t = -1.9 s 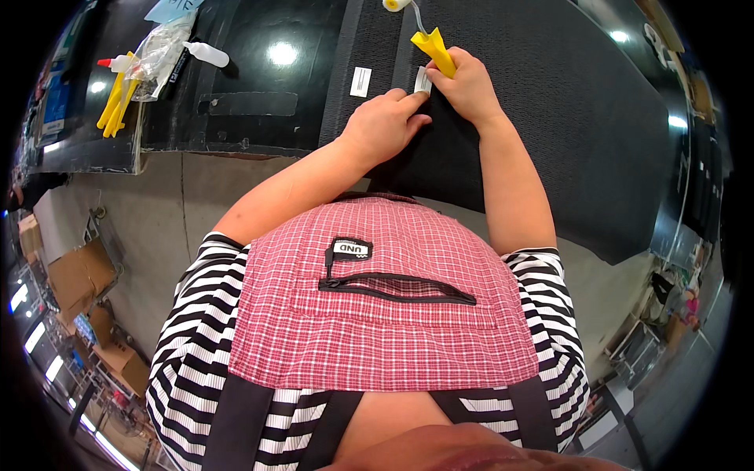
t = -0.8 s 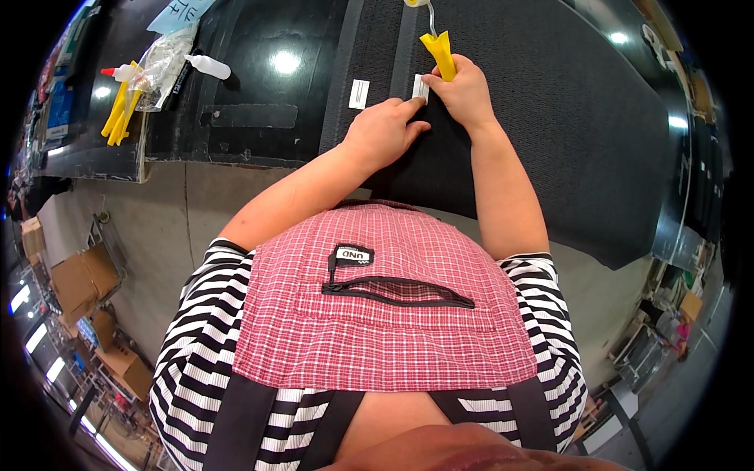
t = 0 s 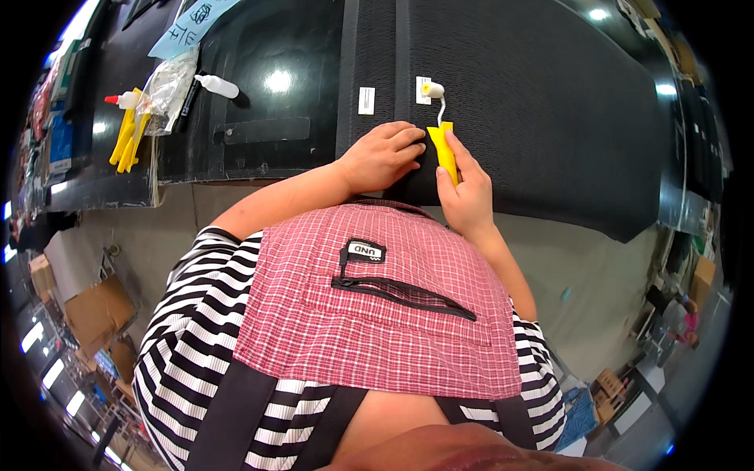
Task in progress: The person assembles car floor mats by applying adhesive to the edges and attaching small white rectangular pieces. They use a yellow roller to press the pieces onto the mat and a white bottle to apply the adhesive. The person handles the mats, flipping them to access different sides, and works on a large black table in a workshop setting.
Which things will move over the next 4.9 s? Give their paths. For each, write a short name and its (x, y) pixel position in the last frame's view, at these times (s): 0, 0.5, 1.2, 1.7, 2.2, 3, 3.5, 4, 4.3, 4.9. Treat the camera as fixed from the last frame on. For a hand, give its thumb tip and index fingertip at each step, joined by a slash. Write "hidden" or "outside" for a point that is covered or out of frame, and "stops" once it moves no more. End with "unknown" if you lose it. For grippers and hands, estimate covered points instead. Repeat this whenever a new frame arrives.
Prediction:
yellow-handled roller: (442, 137) (432, 120) (440, 94) (432, 127) (433, 141) (433, 131) (440, 110) (434, 152) (451, 146) (261, 94)
left hand: (414, 165)/(425, 148) (420, 165)/(427, 151) (422, 167)/(431, 150) (420, 166)/(429, 149) (420, 166)/(429, 148) (421, 167)/(428, 150) (419, 167)/(428, 150) (417, 167)/(426, 151) (417, 172)/(424, 159) (259, 196)/(260, 194)
right hand: (443, 168)/(451, 131) (438, 149)/(443, 116) (452, 123)/(457, 94) (440, 158)/(447, 126) (438, 171)/(446, 137) (441, 161)/(447, 128) (449, 140)/(455, 108) (439, 181)/(447, 146) (452, 178)/(473, 139) (269, 124)/(283, 86)

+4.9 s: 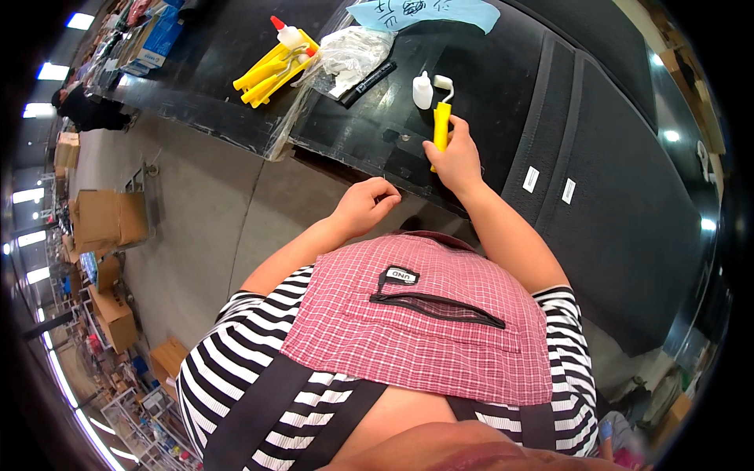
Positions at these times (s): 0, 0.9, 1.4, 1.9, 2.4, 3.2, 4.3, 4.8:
yellow-handled roller: (442, 119) (397, 110) (393, 103) stops
small white rectangular label: (569, 191) (569, 191) (569, 191) (569, 191) (600, 223) (604, 239) (625, 273) (630, 271)
pair of black car mats with white labels: (619, 200) (619, 200) (619, 200) (639, 251) (642, 331) (643, 367) (660, 367) (661, 369)
left hand: (396, 200)/(395, 198) (392, 80)/(389, 73) (430, 220)/(432, 217) (480, 251)/(479, 241) (462, 264)/(475, 252) (489, 296)/(488, 293) (551, 307)/(548, 276) (557, 304)/(552, 273)
right hand: (428, 144)/(451, 119) (379, 132)/(416, 96) (587, 301)/(591, 295) (593, 318)/(580, 302) (612, 366)/(611, 348) (619, 369)/(618, 360) (637, 372)/(634, 368) (635, 375)/(633, 371)

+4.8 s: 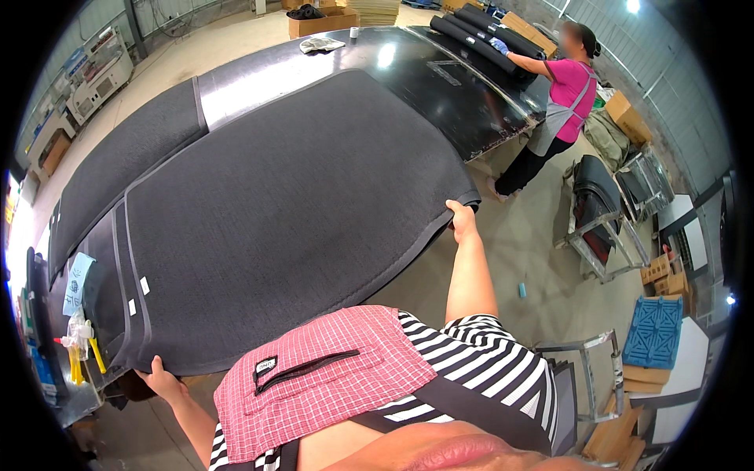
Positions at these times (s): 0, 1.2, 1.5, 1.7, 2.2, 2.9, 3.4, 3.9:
small white rectangular label: (145, 285) (139, 285) (139, 287) (136, 290) hidden hidden (63, 135) (119, 168)
pair of black car mats with white labels: (289, 212) (269, 218) (272, 220) (250, 237) (241, 280) (209, 76) (165, 123) (194, 147)
left hand: (153, 356)/(136, 349) (160, 364)/(164, 358) (169, 367)/(171, 363) (148, 352)/(146, 343) (75, 409)/(63, 371) unknown
right hand: (448, 200)/(445, 204) (458, 184)/(447, 182) (449, 188)/(449, 187) (447, 170)/(444, 168) (546, 121)/(526, 122) outside (331, 82)/(332, 81) (323, 132)/(325, 137)

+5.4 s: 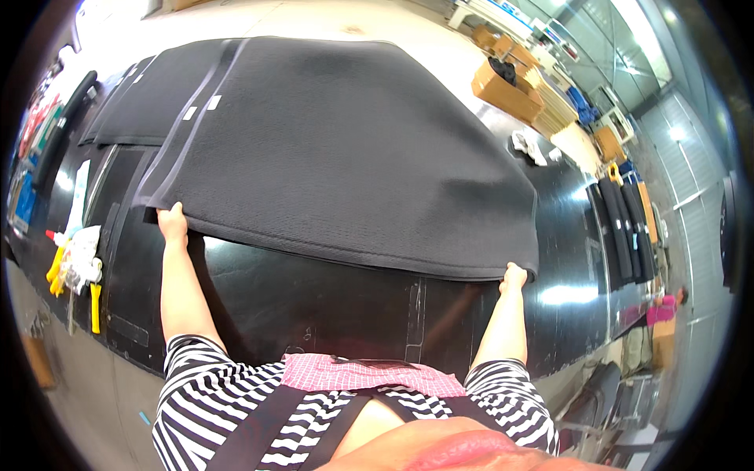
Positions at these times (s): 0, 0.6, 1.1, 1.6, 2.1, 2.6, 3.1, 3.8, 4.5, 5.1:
small white rectangular label: (213, 102) (218, 103) (221, 104) (221, 104) (221, 104) (230, 94) (227, 86) (227, 86) hidden hidden
pair of black car mats with white labels: (348, 153) (311, 161) (316, 170) (333, 169) (355, 152) (365, 144) (356, 137) (356, 137) hidden hidden
left hand: (179, 201)/(168, 190) (186, 203)/(174, 195) (186, 203)/(176, 195) (187, 202)/(177, 194) (205, 197)/(190, 192) (194, 164)/(184, 154) (197, 190)/(191, 193) (317, 410)/(312, 393) outside outside
right hand: (508, 262)/(510, 259) (322, 155)/(302, 135) (349, 301)/(320, 286) (402, 294)/(376, 289) (482, 270)/(479, 266) (506, 215)/(504, 212) (418, 315)/(423, 295) (358, 398)/(347, 384) (289, 470)/outside outside

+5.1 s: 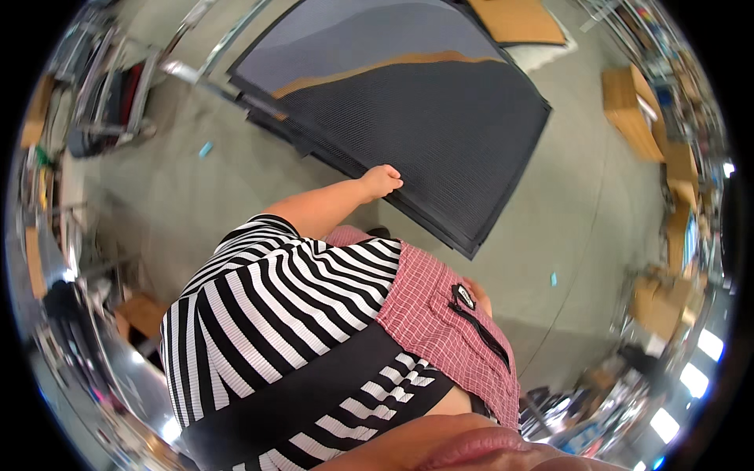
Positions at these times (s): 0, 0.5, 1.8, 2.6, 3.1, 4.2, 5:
bunch of honeycomb car mats with gold stripe: (406, 106) (406, 106) (451, 90) (416, 93) (394, 96) (409, 96) (453, 105)
left hand: (403, 184)/(399, 180) (326, 182)/(324, 183) (445, 82)/(432, 81) (320, 129)/(308, 138) (336, 103)/(333, 114) (346, 108)/(347, 107) (403, 103)/(402, 103)
right hand: (465, 288)/(463, 280) (451, 236)/(452, 221) unknown

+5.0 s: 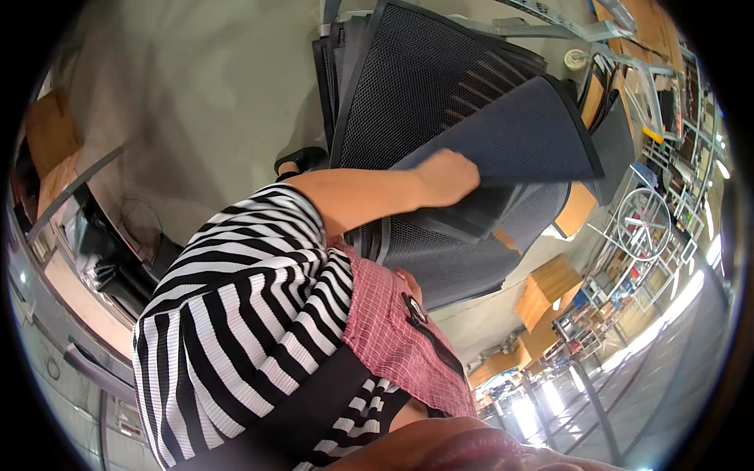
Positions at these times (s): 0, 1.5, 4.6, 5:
bunch of honeycomb car mats with gold stripe: (483, 200) (453, 198) (185, 438) (182, 407)
left hand: (464, 186)/(463, 178) (431, 103)/(409, 105) (257, 440)/(256, 437) (255, 416)/(251, 410)
right hand: (393, 277)/(397, 271) (346, 279)/(349, 273) (82, 356)/(76, 355) (80, 316)/(81, 308)

